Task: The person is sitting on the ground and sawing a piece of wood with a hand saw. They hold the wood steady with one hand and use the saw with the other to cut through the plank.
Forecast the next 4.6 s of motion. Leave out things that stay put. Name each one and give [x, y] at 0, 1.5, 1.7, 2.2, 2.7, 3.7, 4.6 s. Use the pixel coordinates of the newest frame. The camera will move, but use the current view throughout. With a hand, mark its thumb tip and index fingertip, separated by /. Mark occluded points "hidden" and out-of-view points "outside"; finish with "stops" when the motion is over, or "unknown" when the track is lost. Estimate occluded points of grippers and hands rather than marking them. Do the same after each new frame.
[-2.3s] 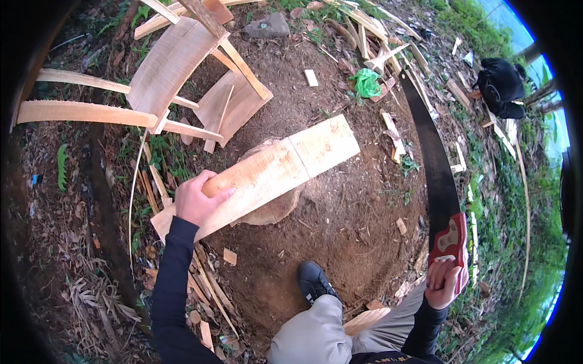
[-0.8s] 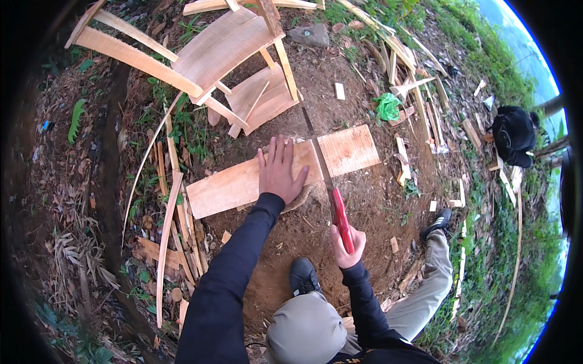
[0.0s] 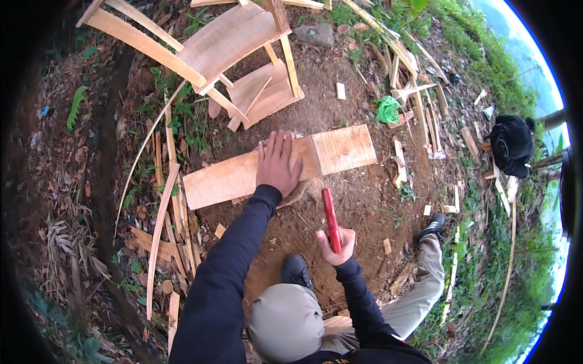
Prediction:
hand saw with red handle: [323, 182] [319, 179] [329, 193] [327, 181] [330, 189] [331, 185] [336, 208]
right hand: [315, 233]/[328, 241] [311, 229]/[324, 240] [326, 240]/[336, 253] [324, 230]/[333, 242] [330, 239]/[339, 253] [331, 239]/[339, 251] [333, 259]/[342, 270]

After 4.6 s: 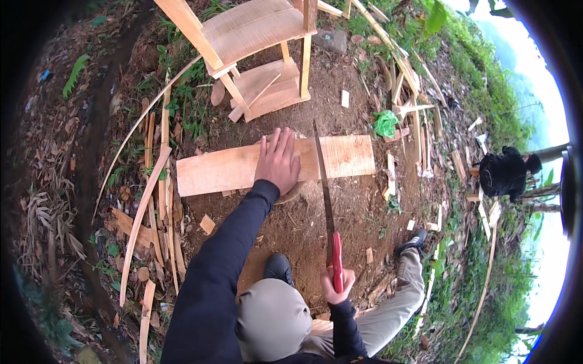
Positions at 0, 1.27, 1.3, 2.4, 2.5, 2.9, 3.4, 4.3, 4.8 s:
hand saw with red handle: [330, 214] [328, 189] [325, 198] [324, 210] [322, 201] [326, 180] [326, 205] [325, 215] [324, 181]
wide wooden plank: [277, 163] [280, 166] [276, 165] [284, 181] [285, 180] [285, 179] [284, 182] [284, 172] [285, 171]
left hand: [296, 157]/[290, 133] [297, 159]/[291, 135] [296, 158]/[290, 134] [305, 182]/[307, 162] [301, 176]/[301, 156] [299, 173]/[300, 155] [299, 173]/[299, 155] [295, 166]/[293, 149] [295, 165]/[290, 161]
right hand: [321, 263]/[329, 275] [320, 243]/[328, 256] [321, 252]/[329, 265] [304, 256]/[312, 267] [301, 249]/[310, 260] [313, 228]/[321, 239] [314, 256]/[322, 269] [318, 264]/[326, 275] [317, 231]/[325, 241]

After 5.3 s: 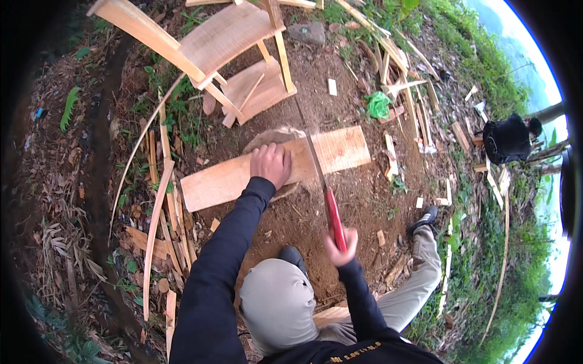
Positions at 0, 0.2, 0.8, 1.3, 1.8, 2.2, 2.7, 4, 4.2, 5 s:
hand saw with red handle: [322, 182] [324, 177] [328, 209] [319, 166] [328, 203] [318, 167] [328, 202] [318, 169] [330, 205] [316, 157]
right hand: [324, 233]/[332, 243] [325, 232]/[331, 241] [328, 255]/[336, 264] [320, 215]/[330, 227] [329, 253]/[335, 262] [318, 218]/[325, 226] [329, 253]/[336, 262] [319, 220]/[328, 230] [328, 253]/[338, 261] [316, 211]/[324, 219]

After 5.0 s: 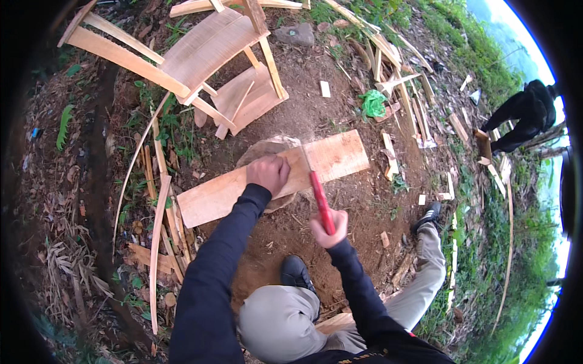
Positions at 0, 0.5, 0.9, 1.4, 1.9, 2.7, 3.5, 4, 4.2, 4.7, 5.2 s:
hand saw with red handle: [310, 167] [328, 207] [316, 183] [321, 208] [317, 189] [317, 183] [327, 222] [319, 185] [329, 229] [318, 184] [324, 216]
right hand: [314, 223]/[323, 231] [329, 257]/[338, 264] [324, 237]/[330, 245] [324, 265]/[333, 271] [320, 244]/[327, 252] [321, 240]/[329, 247] [330, 273]/[341, 282] [321, 239]/[332, 247] [333, 279]/[344, 287] [319, 236]/[330, 245] [327, 272]/[337, 279]

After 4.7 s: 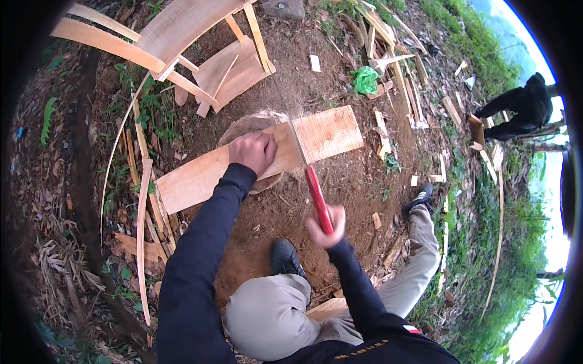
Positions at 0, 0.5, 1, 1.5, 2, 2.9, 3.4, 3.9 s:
hand saw with red handle: [305, 162] [312, 197] [308, 180] [307, 167] [305, 206] [299, 152] [315, 204] [305, 174]
right hand: [308, 219]/[320, 228] [317, 257]/[328, 265] [310, 238]/[320, 246] [311, 226]/[317, 234] [311, 259]/[321, 264] [305, 213]/[318, 222] [320, 259]/[333, 269] [310, 233]/[319, 241]

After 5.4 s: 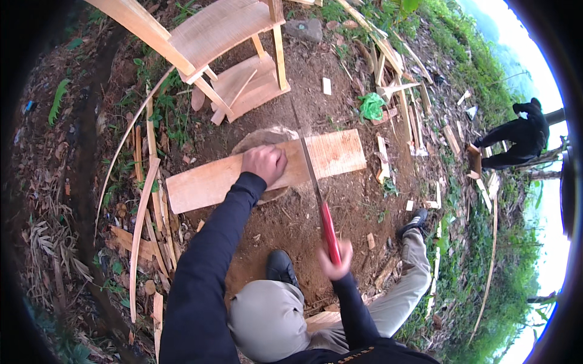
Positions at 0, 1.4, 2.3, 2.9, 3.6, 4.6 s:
hand saw with red handle: [318, 193] [311, 198] [312, 150] [310, 127] [291, 107] [496, 244]
wide wooden plank: [267, 169] [266, 182] [281, 179] [268, 175] [267, 182] [279, 203]
left hand: [284, 152]/[276, 159] [286, 168]/[278, 174] [290, 202]/[288, 165] [286, 192]/[287, 161] [293, 189]/[290, 159] [282, 226]/[291, 193]
right hand: [318, 248]/[328, 260] [292, 246]/[300, 257] [321, 191]/[326, 211] [298, 141]/[302, 160] [258, 109]/[291, 137] [520, 283]/[499, 301]

